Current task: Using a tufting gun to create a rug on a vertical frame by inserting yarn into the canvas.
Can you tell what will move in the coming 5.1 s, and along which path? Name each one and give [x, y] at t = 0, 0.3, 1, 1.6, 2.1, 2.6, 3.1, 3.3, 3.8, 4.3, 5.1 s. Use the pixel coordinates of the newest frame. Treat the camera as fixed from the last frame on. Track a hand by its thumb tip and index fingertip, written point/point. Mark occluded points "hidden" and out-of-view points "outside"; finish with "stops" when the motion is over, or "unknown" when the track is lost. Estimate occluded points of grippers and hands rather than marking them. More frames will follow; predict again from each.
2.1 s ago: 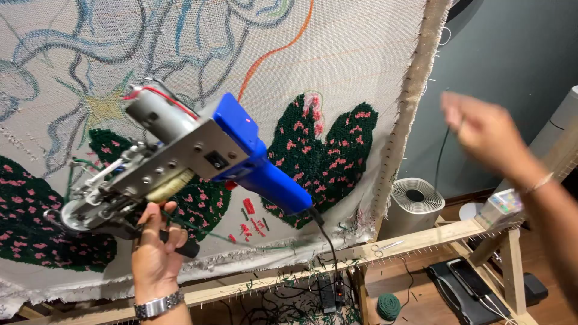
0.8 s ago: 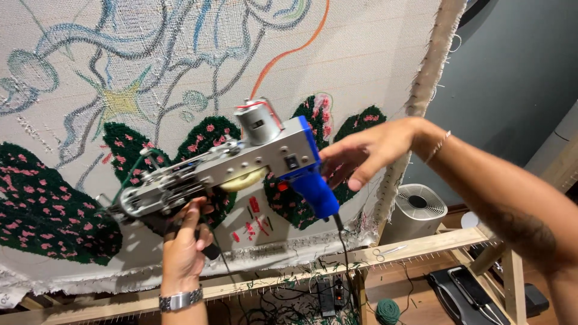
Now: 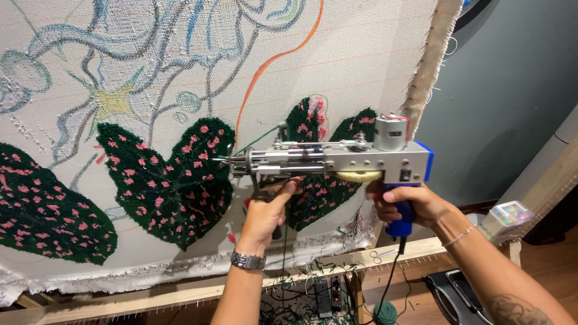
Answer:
silver and blue tufting gun: [361, 162] [384, 165] [431, 174] [445, 180] [442, 182] [434, 186] [426, 184] [415, 183] [400, 184] [404, 182] [444, 190]
dark green yarn strand: [285, 242] [310, 240] [342, 232] [354, 233] [350, 237] [351, 239] [348, 239] [344, 236] [336, 231] [337, 231] [368, 229]
left hand: [291, 185]/[297, 180] [316, 185]/[322, 180] [353, 188]/[363, 185] [369, 183]/[370, 189] [368, 184]/[368, 191] [367, 189]/[366, 198] [361, 185]/[361, 191] [354, 180]/[356, 188] [341, 176]/[346, 174] [340, 175]/[346, 168] [369, 186]/[380, 179]
right hand: [388, 198]/[373, 197] [415, 200]/[398, 203] [463, 216]/[445, 217] [475, 228]/[460, 221] [469, 233]/[458, 227] [465, 236]/[454, 231] [455, 236]/[447, 229] [440, 233]/[438, 229] [424, 233]/[416, 225] [426, 230]/[417, 221] [473, 246]/[461, 232]

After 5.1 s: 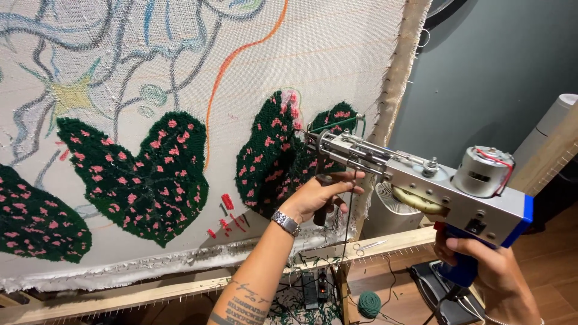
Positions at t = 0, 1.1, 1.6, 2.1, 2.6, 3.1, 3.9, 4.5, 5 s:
silver and blue tufting gun: [424, 185] [421, 187] [412, 183] [417, 186] [411, 184] [404, 180] [386, 178] [389, 177] [426, 189]
dark green yarn strand: [348, 226] [338, 233] [339, 233] [338, 233] [335, 233] [333, 234] [326, 228] [332, 225] [336, 229]
left hand: [348, 182]/[360, 174] [349, 192]/[357, 194] [345, 193]/[353, 196] [347, 191]/[356, 195] [344, 198]/[350, 201] [344, 192]/[347, 197] [335, 178]/[340, 176] [332, 177]/[341, 168] [349, 183]/[362, 182]
right hand: [452, 241]/[442, 227] [456, 244]/[438, 231] [449, 239]/[430, 225] [453, 241]/[430, 225] [449, 240]/[430, 221] [440, 237]/[423, 226] [411, 235]/[397, 221] [418, 232]/[405, 218] [459, 249]/[448, 227]

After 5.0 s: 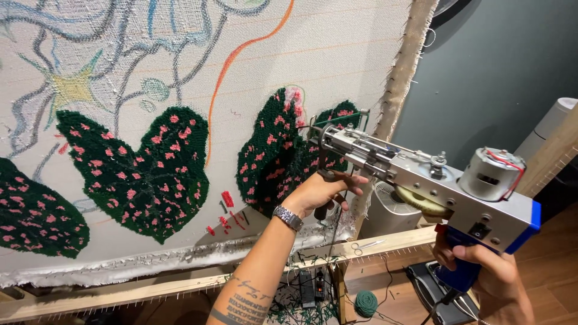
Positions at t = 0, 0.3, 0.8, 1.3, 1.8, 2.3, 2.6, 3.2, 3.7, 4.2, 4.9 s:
silver and blue tufting gun: [428, 188] [439, 191] [431, 194] [418, 194] [416, 193] [407, 187] [401, 180] [384, 180] [389, 177] [399, 178] [437, 187]
dark green yarn strand: [336, 227] [340, 228] [348, 226] [345, 231] [338, 231] [333, 230] [332, 230] [323, 226] [327, 225] [331, 224] [343, 226]
left hand: [350, 181]/[364, 181] [351, 181]/[364, 181] [296, 152]/[306, 155] [343, 193]/[351, 182] [351, 200]/[347, 200] [350, 201]/[348, 196] [352, 195]/[347, 187] [342, 180]/[336, 169] [345, 176]/[341, 165] [349, 178]/[346, 166] [352, 179]/[361, 171]
right hand: [461, 249]/[449, 227] [470, 255]/[446, 233] [467, 258]/[441, 238] [454, 254]/[431, 235] [451, 253]/[430, 233] [444, 246]/[424, 225] [435, 239]/[416, 222] [413, 237]/[401, 217] [420, 235]/[406, 214] [434, 238]/[418, 217] [478, 249]/[455, 223]

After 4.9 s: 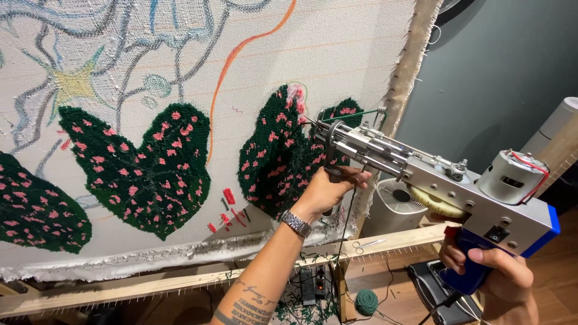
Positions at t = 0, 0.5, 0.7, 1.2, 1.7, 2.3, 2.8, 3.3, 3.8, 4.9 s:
silver and blue tufting gun: [441, 190] [452, 192] [444, 190] [437, 193] [432, 196] [421, 190] [406, 184] [388, 182] [393, 182] [446, 188]
dark green yarn strand: [345, 227] [343, 230] [347, 230] [346, 233] [343, 235] [336, 234] [335, 232] [332, 229] [331, 228] [345, 227]
left hand: [355, 180]/[363, 172] [365, 179]/[360, 180] [358, 185]/[364, 179] [355, 189]/[361, 184] [351, 199]/[356, 199] [346, 198]/[349, 198] [349, 193]/[352, 192] [346, 180]/[342, 180] [344, 178]/[339, 169] [356, 175]/[363, 175]
right hand: [482, 253]/[459, 226] [490, 257]/[458, 227] [484, 255]/[453, 226] [478, 255]/[451, 226] [476, 256]/[449, 233] [460, 249]/[437, 223] [442, 244]/[423, 218] [417, 241]/[403, 222] [424, 242]/[404, 222] [486, 260]/[461, 224]

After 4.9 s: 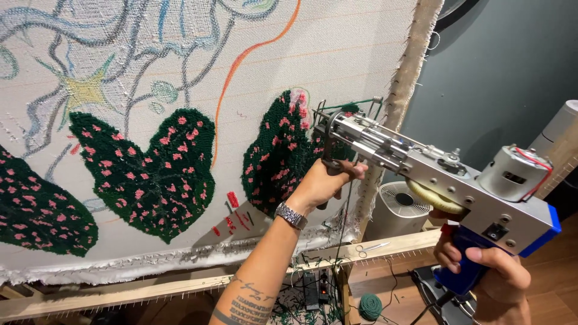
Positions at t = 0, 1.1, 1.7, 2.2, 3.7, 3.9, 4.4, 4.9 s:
silver and blue tufting gun: [441, 185] [423, 195] [418, 194] [411, 188] [407, 182] [425, 188] [446, 196] [431, 193]
dark green yarn strand: [344, 224] [342, 231] [339, 234] [339, 234] [348, 225] [349, 228] [354, 232] [357, 230]
left hand: [354, 173]/[361, 173] [344, 189]/[353, 177] [354, 198]/[355, 201] [358, 195]/[357, 195] [354, 177]/[350, 167] [357, 185]/[361, 174] [363, 187]/[368, 186] [361, 195]/[368, 186]
right hand: [479, 254]/[455, 220] [465, 256]/[442, 233] [455, 251]/[433, 229] [447, 246]/[429, 220] [442, 240]/[422, 218] [462, 248]/[442, 226] [484, 258]/[453, 231] [473, 252]/[446, 227]

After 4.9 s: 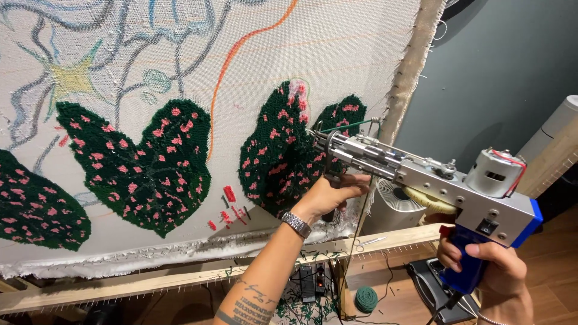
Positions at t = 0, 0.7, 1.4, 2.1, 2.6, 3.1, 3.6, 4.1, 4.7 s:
silver and blue tufting gun: [435, 188] [442, 188] [432, 191] [431, 190] [422, 187] [408, 181] [392, 180] [395, 180] [399, 179]
dark green yarn strand: [359, 226] [357, 226] [352, 226] [349, 226] [342, 227] [342, 227] [335, 225] [349, 223] [346, 222]
left hand: [363, 190]/[370, 180] [367, 186]/[364, 170] [361, 187]/[363, 186] [352, 185]/[360, 183] [355, 189]/[355, 190] [356, 182]/[353, 185] [350, 174]/[347, 176] [350, 173]/[346, 170] [349, 170]/[348, 164]
right hand: [478, 249]/[450, 223] [483, 249]/[453, 225] [471, 251]/[445, 223] [470, 250]/[440, 231] [462, 246]/[434, 220] [443, 241]/[424, 216] [421, 244]/[406, 228] [426, 242]/[408, 226] [428, 242]/[410, 222]

